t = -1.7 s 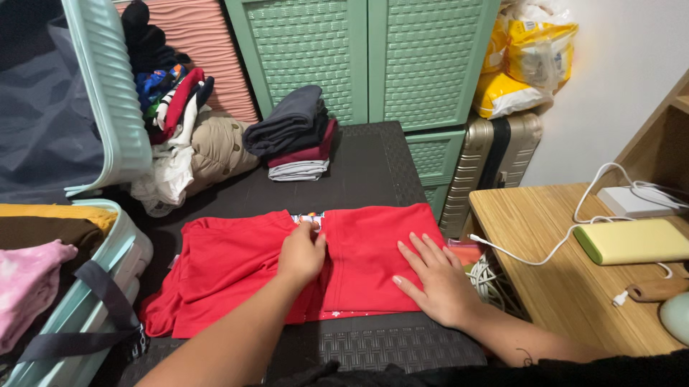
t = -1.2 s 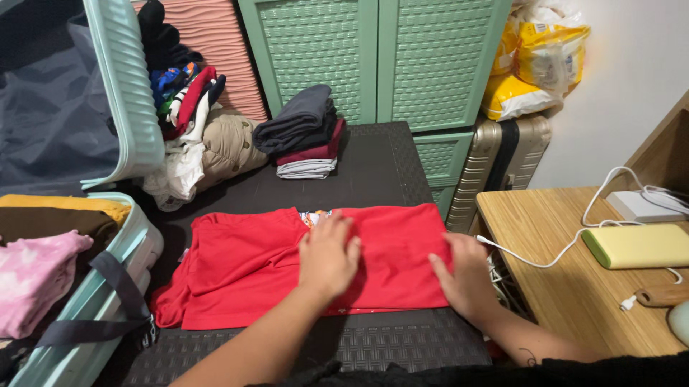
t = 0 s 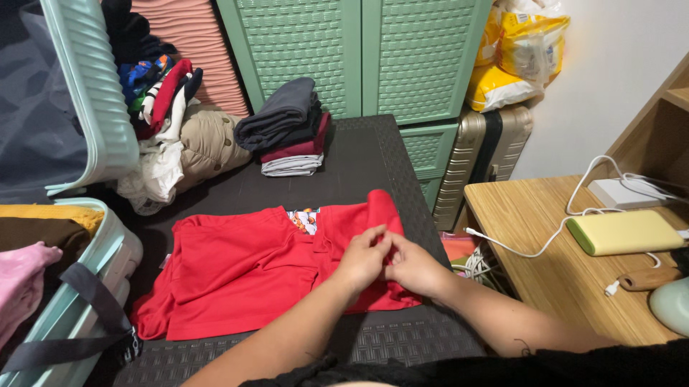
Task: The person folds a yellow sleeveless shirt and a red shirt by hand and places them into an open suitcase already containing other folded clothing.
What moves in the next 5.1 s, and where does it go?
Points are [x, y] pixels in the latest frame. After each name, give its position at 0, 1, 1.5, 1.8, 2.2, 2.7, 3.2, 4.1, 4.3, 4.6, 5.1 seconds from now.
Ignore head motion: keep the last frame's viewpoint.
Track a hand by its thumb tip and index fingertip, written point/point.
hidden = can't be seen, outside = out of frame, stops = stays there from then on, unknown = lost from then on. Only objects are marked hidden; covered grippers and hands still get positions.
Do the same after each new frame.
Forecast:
red Christmas-print shirt: [285, 269] [278, 268] [264, 268] [262, 269] [274, 271] [275, 273] [274, 272] [287, 273] [300, 275] [303, 277] [310, 275]
left hand: [386, 238]/[386, 227] [343, 227]/[362, 243] [323, 252]/[306, 227] [318, 249]/[319, 239] [317, 250]/[333, 244] [311, 249]/[297, 233] [330, 240]/[317, 223] [293, 241]/[314, 258] [303, 251]/[326, 265] [311, 249]/[325, 259] [314, 252]/[317, 237]
right hand: [379, 272]/[372, 234] [368, 269]/[367, 232] [367, 265]/[361, 235] [357, 284]/[352, 245] [335, 279]/[336, 236] [324, 293]/[316, 252] [327, 296]/[323, 270] [332, 300]/[325, 265] [313, 313]/[304, 281] [307, 318]/[303, 279] [357, 294]/[359, 257]

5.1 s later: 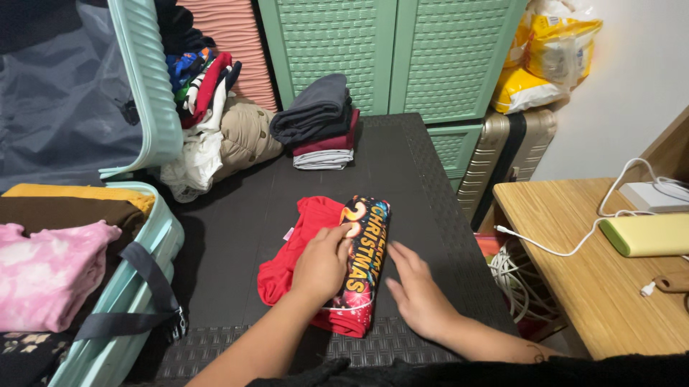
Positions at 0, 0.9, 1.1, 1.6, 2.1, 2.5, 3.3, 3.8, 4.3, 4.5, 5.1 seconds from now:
red Christmas-print shirt: [344, 263] [350, 264] [351, 273] [377, 271] [390, 286] [408, 280] [384, 295] [243, 251] outside outside outside
left hand: [349, 241]/[350, 227] [339, 240]/[341, 249] [351, 245]/[352, 258] [368, 315]/[355, 258] [382, 359]/[380, 279] [392, 303]/[368, 280] [367, 279]/[324, 262] [157, 222]/[215, 241] outside outside outside
right hand: [389, 283]/[390, 247] [363, 296]/[363, 250] [363, 301]/[358, 231] [394, 324]/[377, 252] [435, 330]/[405, 286] [417, 280]/[413, 273] [408, 298]/[419, 276] [281, 243]/[273, 257] outside outside outside

